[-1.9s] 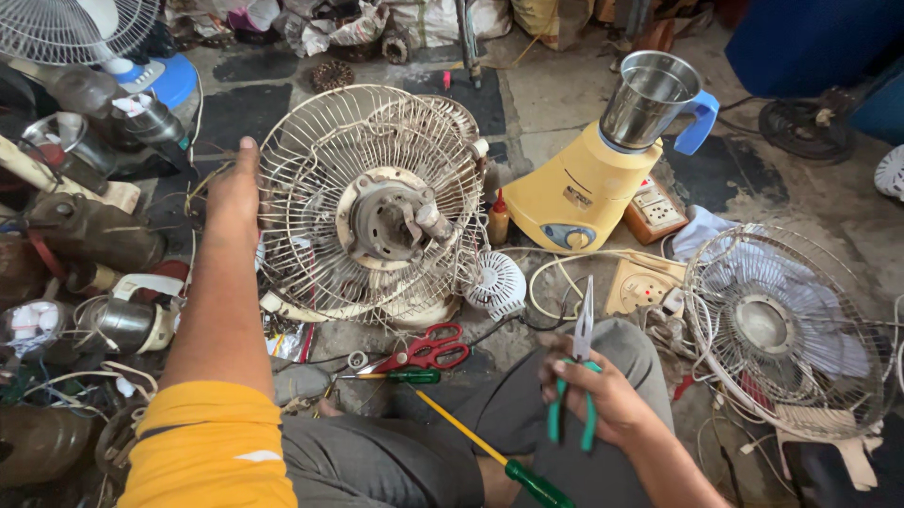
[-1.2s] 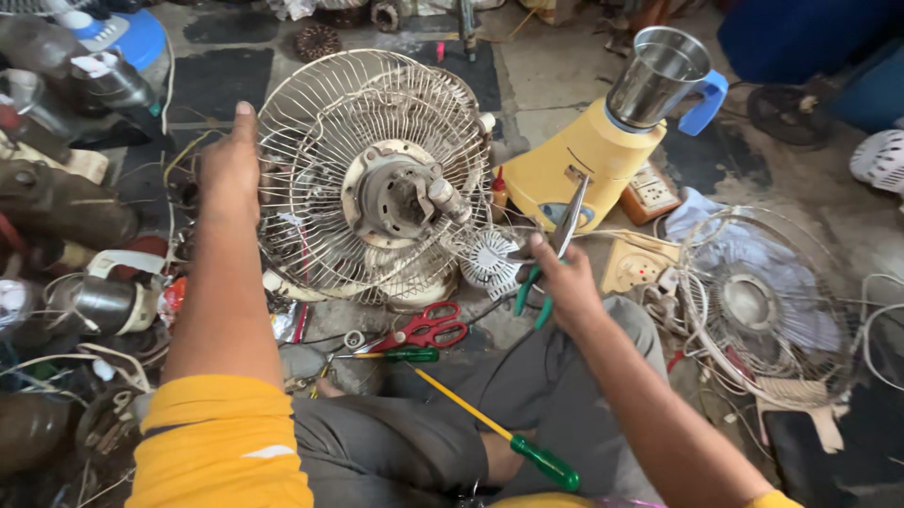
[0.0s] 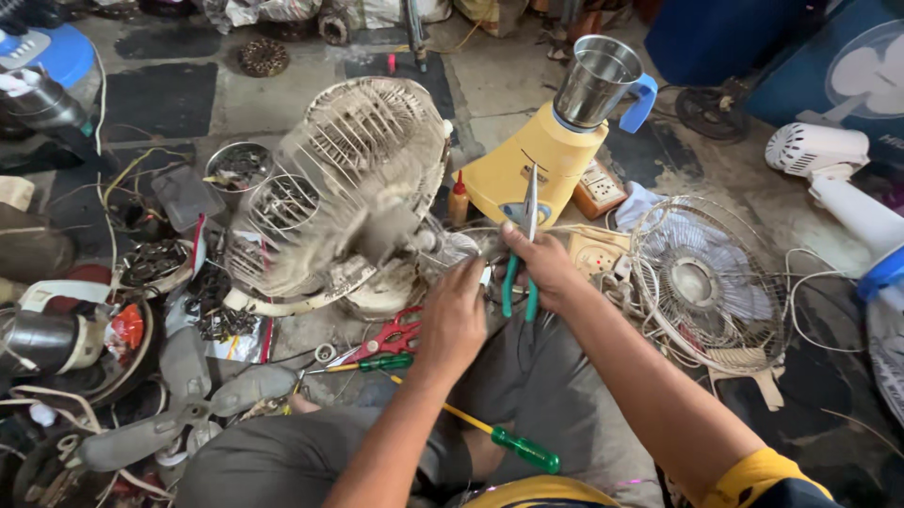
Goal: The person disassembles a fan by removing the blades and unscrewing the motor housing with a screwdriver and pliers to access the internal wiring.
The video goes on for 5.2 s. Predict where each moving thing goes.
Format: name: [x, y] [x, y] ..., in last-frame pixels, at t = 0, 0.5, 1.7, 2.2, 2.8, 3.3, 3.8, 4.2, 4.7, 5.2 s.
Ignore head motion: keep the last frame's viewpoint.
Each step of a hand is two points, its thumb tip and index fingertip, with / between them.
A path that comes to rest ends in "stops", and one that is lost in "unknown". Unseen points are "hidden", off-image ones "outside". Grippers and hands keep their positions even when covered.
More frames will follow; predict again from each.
cream fan with wire guard and motor: [346, 212] [356, 223] [371, 229] [366, 225] [362, 229] [360, 228] [350, 230] [347, 231] [352, 224] [355, 223]
green-handled long-nose pliers: [525, 246] [540, 288] [442, 332] [431, 321] [424, 337] [427, 323] [399, 335] [402, 326] [413, 330] [388, 310]
left hand: [480, 288]/[480, 259] [448, 310]/[441, 297] [412, 301]/[395, 295] [415, 306]/[400, 298] [414, 307]/[398, 301] [414, 306]/[401, 304] [403, 310]/[392, 307] [403, 314]/[395, 313] [372, 305]/[368, 306] [377, 313]/[379, 315]
right hand: [507, 226]/[502, 244] [530, 269]/[524, 271] [497, 361]/[476, 341] [476, 344]/[462, 327] [463, 353]/[445, 347] [466, 343]/[455, 329] [450, 351]/[435, 344] [447, 344]/[432, 333] [479, 351]/[459, 342] [435, 315]/[427, 307]

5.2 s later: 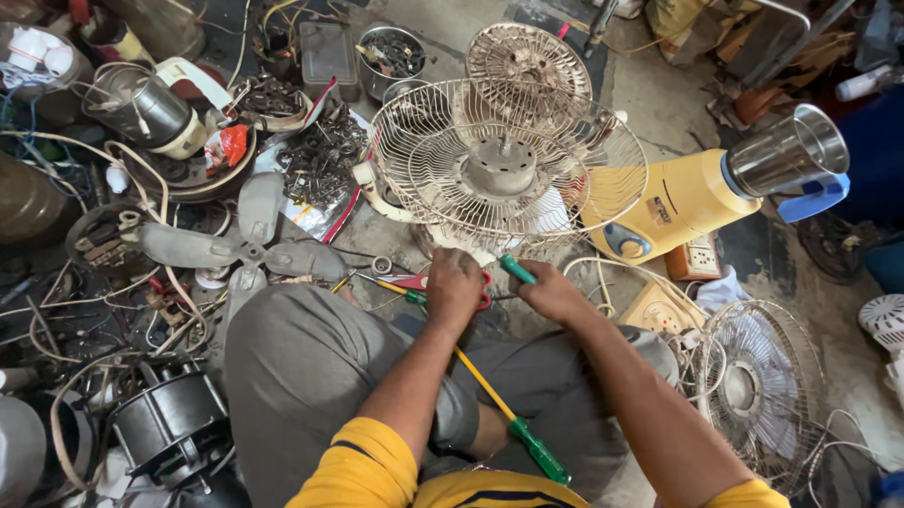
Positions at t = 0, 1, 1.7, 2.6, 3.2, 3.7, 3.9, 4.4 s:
cream fan with wire guard and motor: [500, 167] [512, 173] [494, 126] [489, 138] [501, 141] [525, 153] [518, 168] [509, 179]
green-handled long-nose pliers: [511, 265] [539, 302] [546, 304] stops
left hand: [464, 259]/[462, 262] [457, 207]/[438, 186] [388, 12]/[392, 61] [386, 24]/[376, 62] [398, 24]/[388, 66] [440, 74]/[427, 106] [481, 230]/[456, 211] [504, 263]/[484, 254]
right hand: [520, 290]/[512, 278] [559, 318]/[546, 307] [563, 323]/[550, 311] [568, 322]/[561, 312] [568, 308]/[569, 289] [688, 74]/[698, 66] [624, 171]/[649, 149] [594, 232]/[613, 195]

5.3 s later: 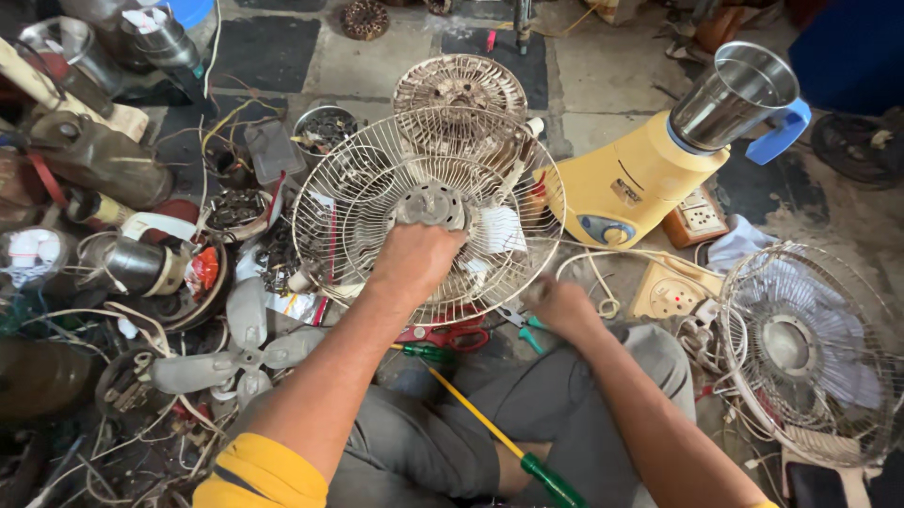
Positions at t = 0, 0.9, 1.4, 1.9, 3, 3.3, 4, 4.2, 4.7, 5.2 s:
green-handled long-nose pliers: [524, 325] [524, 315] [524, 349] [559, 319] [385, 171] [377, 167] [375, 170] stops
left hand: [445, 246]/[455, 243] [513, 356]/[511, 344] [521, 355]/[514, 332] [544, 347]/[537, 327] [438, 254]/[453, 243] stops
right hand: [526, 300]/[536, 276] [538, 323]/[536, 306] [547, 357]/[532, 326] [618, 297]/[607, 277] [461, 144]/[440, 77] [459, 139]/[429, 77] [458, 141]/[426, 92] [460, 139]/[427, 109] [464, 155]/[425, 95] [461, 150]/[423, 111]

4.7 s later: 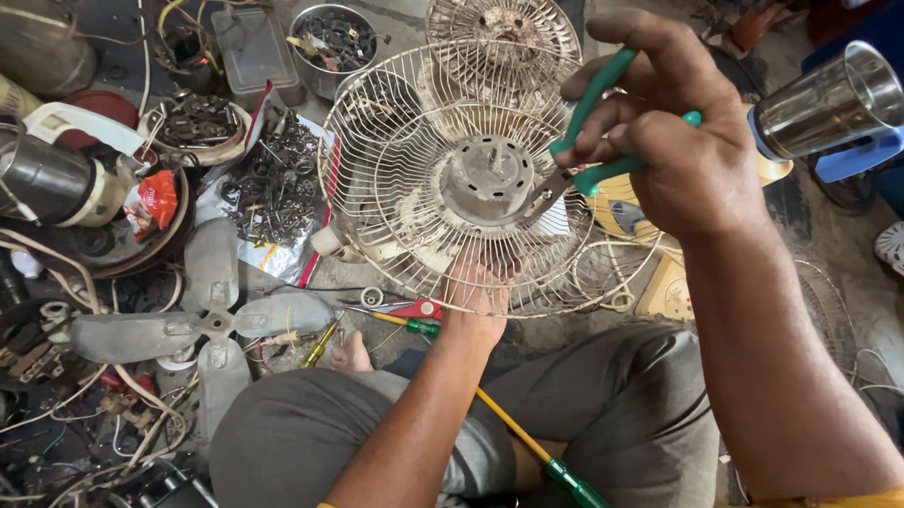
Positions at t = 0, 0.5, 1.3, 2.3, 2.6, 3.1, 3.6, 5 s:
right hand: [627, 141]/[603, 36] [615, 131]/[582, 60] [628, 132]/[617, 63] [606, 111]/[613, 76] [628, 68]/[621, 84] [639, 57]/[629, 28] [639, 103]/[636, 53] [641, 78]/[611, 28]

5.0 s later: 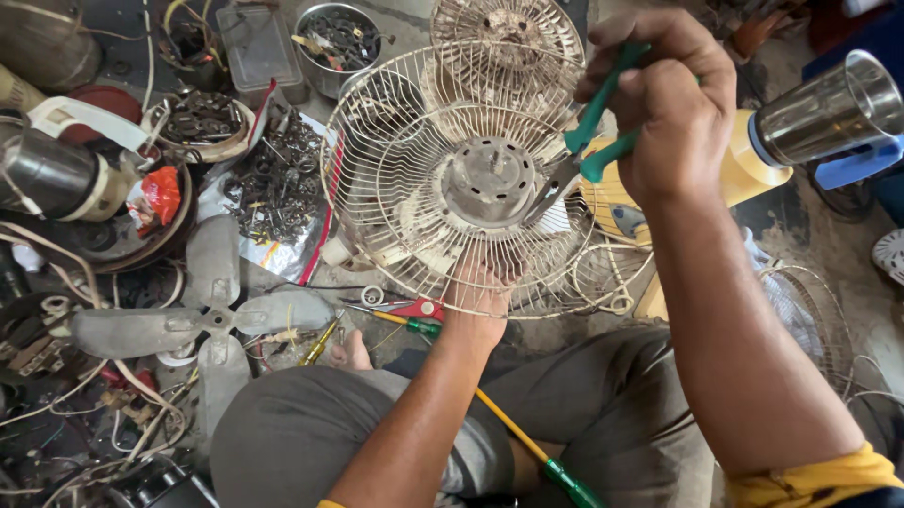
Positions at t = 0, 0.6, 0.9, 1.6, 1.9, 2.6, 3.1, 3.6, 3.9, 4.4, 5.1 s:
cream fan with wire guard and motor: [486, 182] [526, 210] [535, 206] [527, 167] [521, 156] [520, 158] [514, 157] [521, 158] stops
green-handled long-nose pliers: [582, 152] outside [720, 418] [683, 358] [628, 319] [622, 273] [626, 273] [599, 274] [624, 280] [637, 272] [639, 271]
left hand: [480, 239]/[498, 232] [652, 406]/[669, 364] [590, 344]/[575, 239] [537, 80]/[543, 121] [514, 38]/[527, 110] [521, 56]/[530, 111] [500, 58]/[526, 109] [513, 59]/[534, 111] stops
right hand: [640, 81]/[611, 32] outside [802, 419]/[789, 417] [669, 417]/[658, 396] [647, 394]/[612, 369] [657, 342]/[611, 326] [670, 336]/[623, 319] [634, 355]/[598, 311] [670, 350]/[616, 330] [695, 334]/[660, 316] [697, 337]/[652, 315]

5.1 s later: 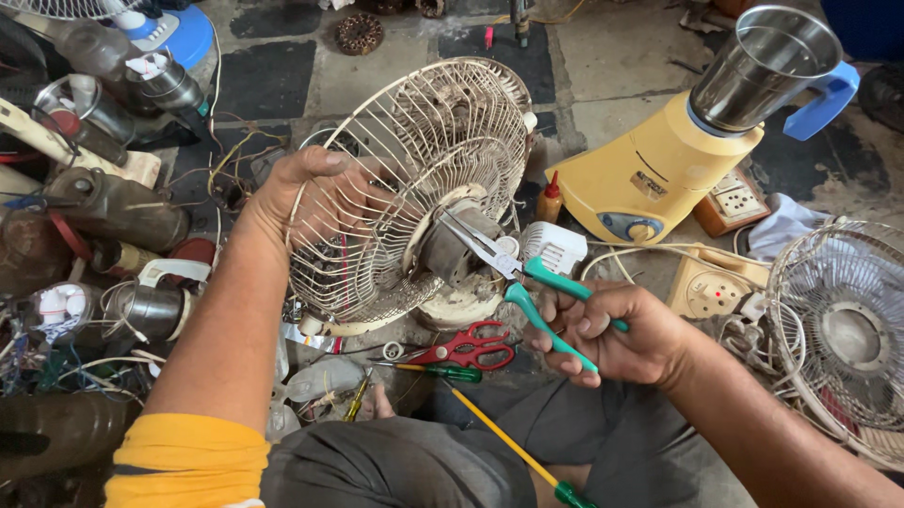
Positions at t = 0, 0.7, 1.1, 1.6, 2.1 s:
green-handled long-nose pliers: [521, 278] [519, 283] [527, 279] [536, 272] [546, 279]
right hand: [591, 325]/[547, 314] [570, 338]/[528, 334] [562, 318]/[542, 326] [578, 325]/[566, 321] [592, 335]/[562, 323]

